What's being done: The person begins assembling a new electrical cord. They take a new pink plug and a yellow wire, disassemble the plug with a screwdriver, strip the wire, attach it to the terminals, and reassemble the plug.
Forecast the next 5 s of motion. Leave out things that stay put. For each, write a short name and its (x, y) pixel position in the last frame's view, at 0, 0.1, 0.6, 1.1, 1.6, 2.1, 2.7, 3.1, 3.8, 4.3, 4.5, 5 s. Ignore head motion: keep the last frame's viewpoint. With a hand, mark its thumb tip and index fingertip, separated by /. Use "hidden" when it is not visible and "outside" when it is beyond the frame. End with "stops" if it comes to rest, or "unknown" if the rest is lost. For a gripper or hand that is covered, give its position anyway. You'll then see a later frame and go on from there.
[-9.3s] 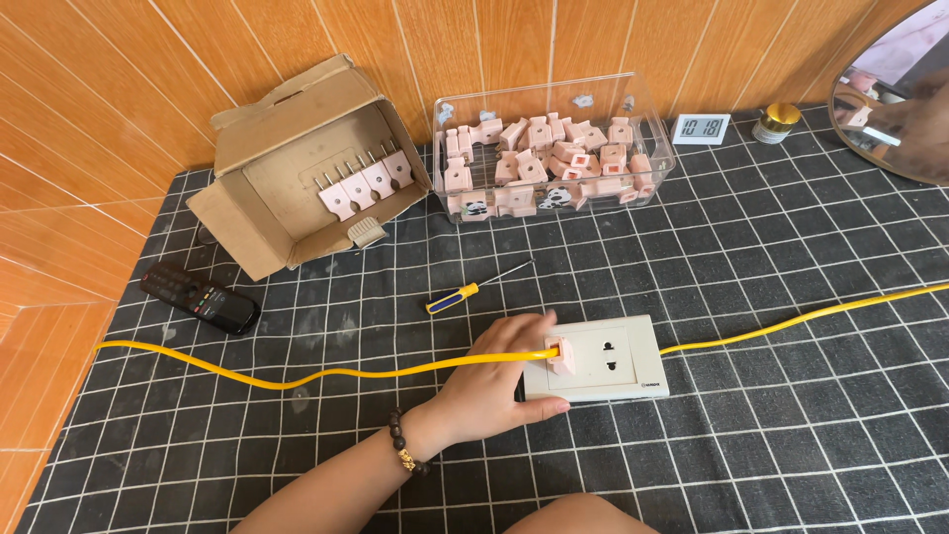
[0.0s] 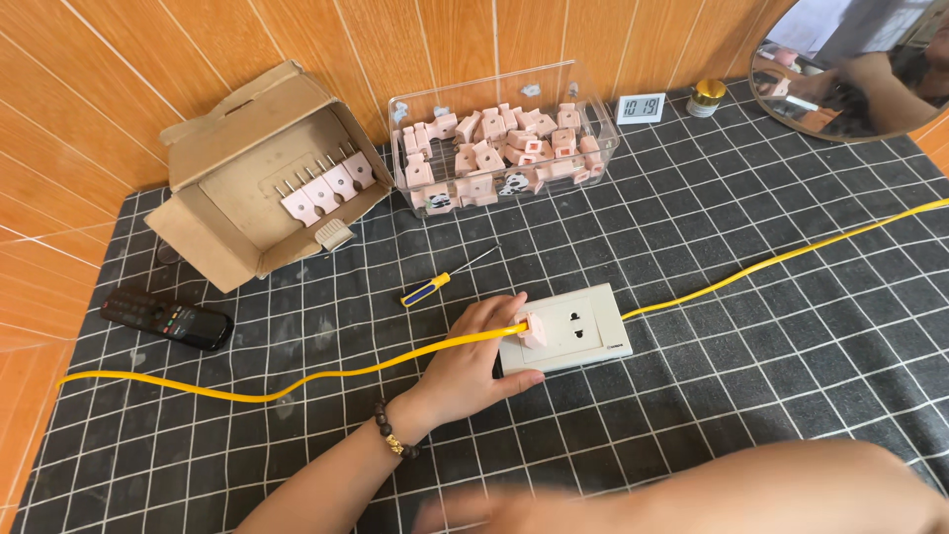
pink plug: (531, 329) (531, 329) (528, 320) (578, 317) stops
yellow wire: (304, 380) (304, 380) (306, 375) (324, 364) (333, 361) stops
right hand: outside (499, 481)/(473, 464) (514, 342)/(509, 310) (572, 333)/(565, 304) (583, 365)/(568, 301) (584, 371)/(564, 288) (582, 370)/(584, 264) (584, 371)/(570, 314) (593, 373)/(569, 307) (592, 362)/(568, 311) (592, 360)/(568, 309) (591, 367)/(578, 270)

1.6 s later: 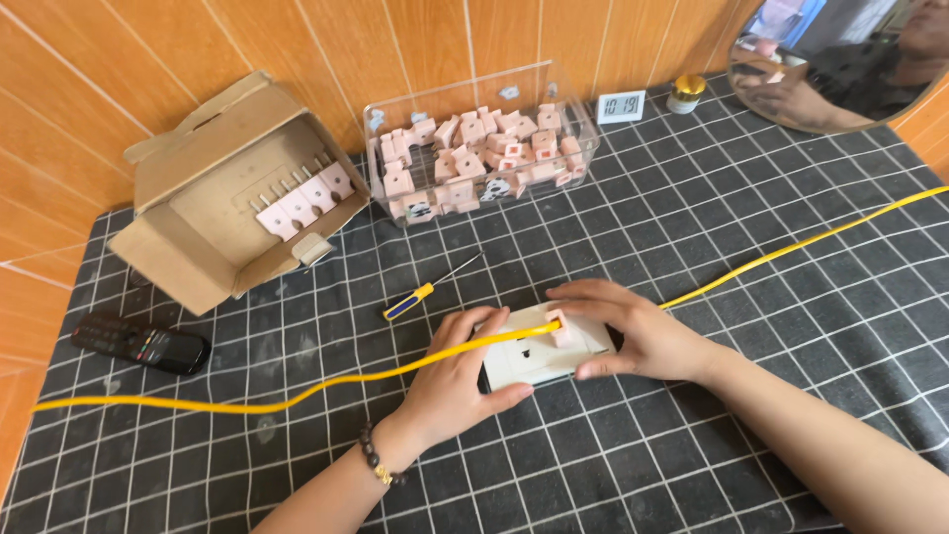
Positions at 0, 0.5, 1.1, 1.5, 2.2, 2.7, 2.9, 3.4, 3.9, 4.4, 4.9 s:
right hand: (571, 375)/(553, 309) (573, 380)/(549, 295) (571, 379)/(568, 270) (573, 381)/(556, 323) (581, 384)/(553, 316) (580, 371)/(553, 320) (580, 369)/(553, 318) (580, 376)/(562, 277) (579, 374)/(553, 296) (576, 372)/(549, 299) (577, 371)/(553, 287)

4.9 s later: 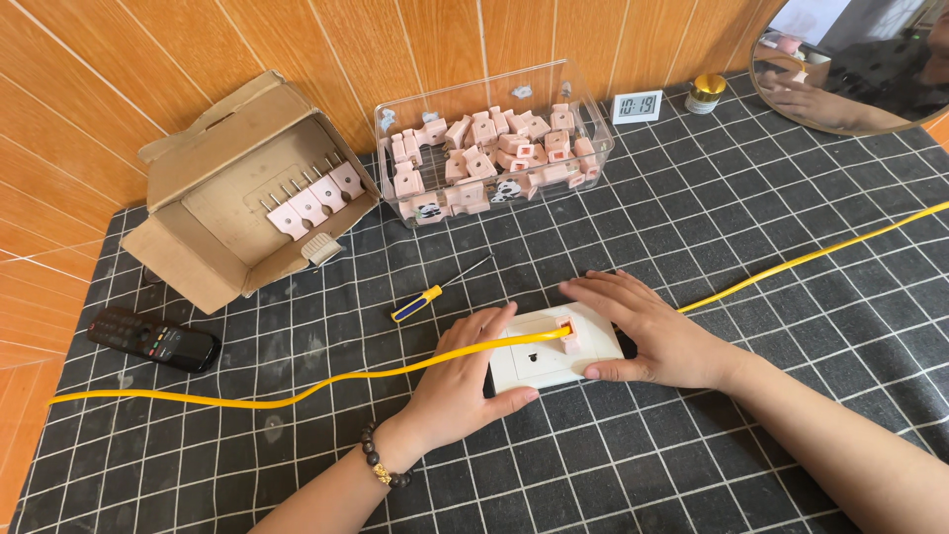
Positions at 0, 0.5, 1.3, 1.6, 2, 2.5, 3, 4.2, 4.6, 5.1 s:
pink plug: (568, 337) (568, 337) (568, 337) (568, 337) (568, 337) (568, 337) (568, 337) (568, 337) (568, 337) (546, 415)
yellow wire: (316, 387) (316, 387) (316, 387) (316, 387) (316, 387) (316, 387) (316, 387) (316, 387) (316, 387) (287, 477)
left hand: (533, 392)/(514, 308) (534, 394)/(507, 301) (532, 393)/(521, 318) (533, 393)/(519, 312) (534, 393)/(514, 305) (533, 392)/(522, 316) (533, 393)/(524, 321) (533, 393)/(509, 302) (536, 391)/(529, 329) (552, 436)/(578, 429)
right hand: (586, 378)/(563, 291) (586, 378)/(560, 294) (586, 377)/(560, 299) (586, 377)/(558, 306) (587, 378)/(566, 284) (586, 378)/(560, 298) (586, 376)/(558, 306) (586, 378)/(566, 282) (587, 402)/(559, 306) (581, 376)/(586, 310)

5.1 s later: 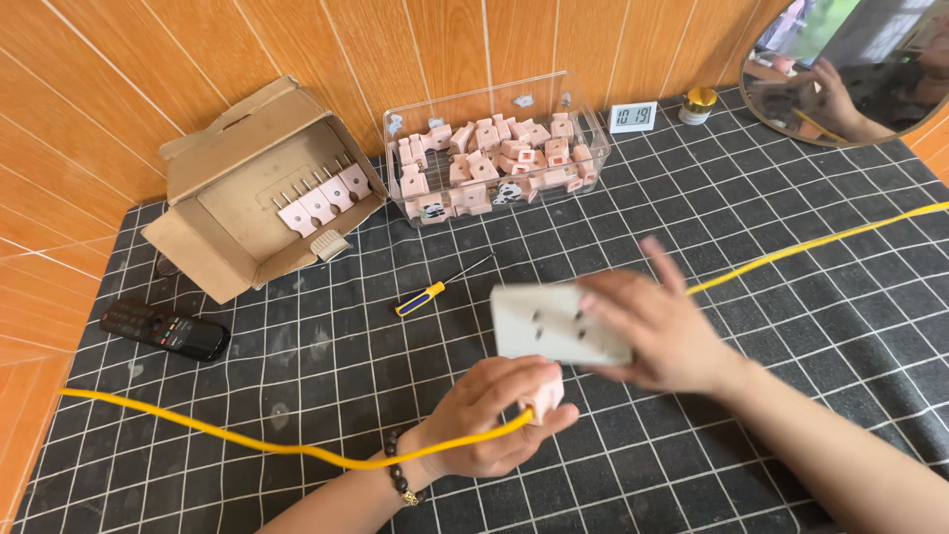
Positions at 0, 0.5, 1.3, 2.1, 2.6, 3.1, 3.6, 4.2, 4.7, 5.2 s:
pink plug: (543, 398) (506, 316) (528, 316) (546, 283) (555, 286) (556, 286) (554, 287) (555, 284) (554, 292) (551, 294)
yellow wire: (300, 449) (274, 386) (305, 392) (315, 373) (320, 365) stops
white power strip: (564, 325) (731, 190) (713, 213) stops
yellow and blue screwdriver: (436, 288) (436, 288) (436, 288) (431, 272) (480, 302) (488, 320) (492, 321) (478, 315) (470, 306) (467, 305)
left hand: (549, 420)/(573, 409) (526, 368)/(515, 306) (551, 393)/(550, 330) (409, 296)/(422, 271) (470, 314)/(460, 291) (477, 335)/(483, 320) (478, 335)/(488, 326) (481, 327)/(485, 301) (461, 314)/(469, 284) (457, 302)/(464, 290)
right hand: (577, 366)/(581, 299) (717, 212)/(819, 146) (527, 309)/(508, 338) (561, 270)/(526, 264) (573, 276)/(534, 263) (570, 279)/(534, 271) (568, 285)/(535, 271) (562, 291)/(546, 266) (557, 296)/(546, 268) (551, 300)/(541, 270)

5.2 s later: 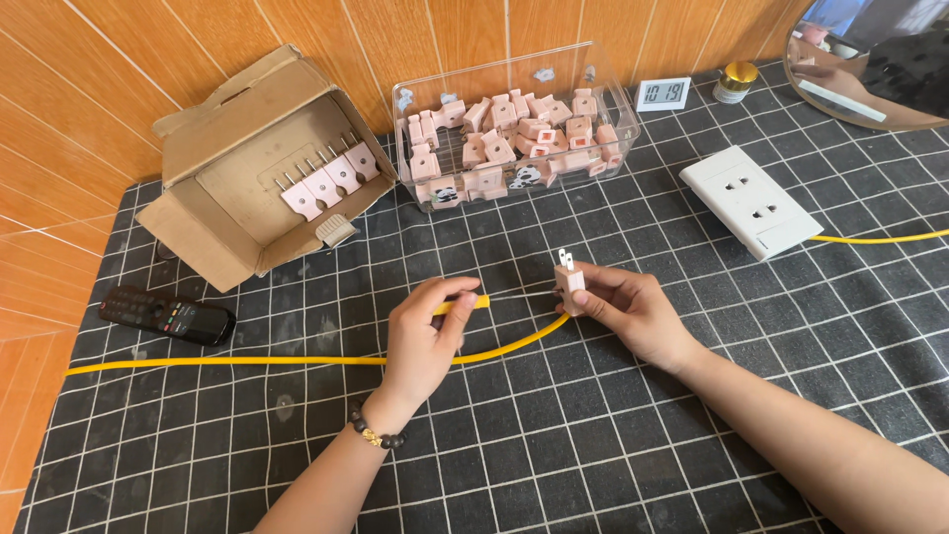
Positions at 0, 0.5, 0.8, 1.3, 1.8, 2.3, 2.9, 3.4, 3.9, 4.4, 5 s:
pink plug: (569, 289) (571, 290) (574, 287) (570, 295) (570, 296) (574, 293) (571, 294) (577, 291) (591, 294) (607, 290) (645, 245)
yellow and blue screwdriver: (480, 301) (482, 313) (483, 302) (480, 314) (481, 312) (482, 309) (483, 314) (487, 315) (483, 302) (506, 357) (503, 364)
left hand: (470, 298)/(478, 284) (473, 301)/(481, 306) (478, 306)/(484, 291) (470, 300)/(480, 309) (483, 307)/(487, 302) (480, 314)/(486, 290) (475, 304)/(485, 307) (480, 305)/(489, 312) (481, 305)/(484, 281) (514, 361)/(518, 345) (509, 367)/(516, 353)
right hand: (570, 297)/(559, 263) (571, 296)/(560, 264) (576, 293)/(565, 263) (566, 305)/(557, 270) (567, 307)/(556, 273) (568, 302)/(559, 270) (565, 304)/(557, 272) (571, 295)/(564, 271) (577, 286)/(572, 273) (593, 263)/(588, 277) (624, 249)/(630, 237)

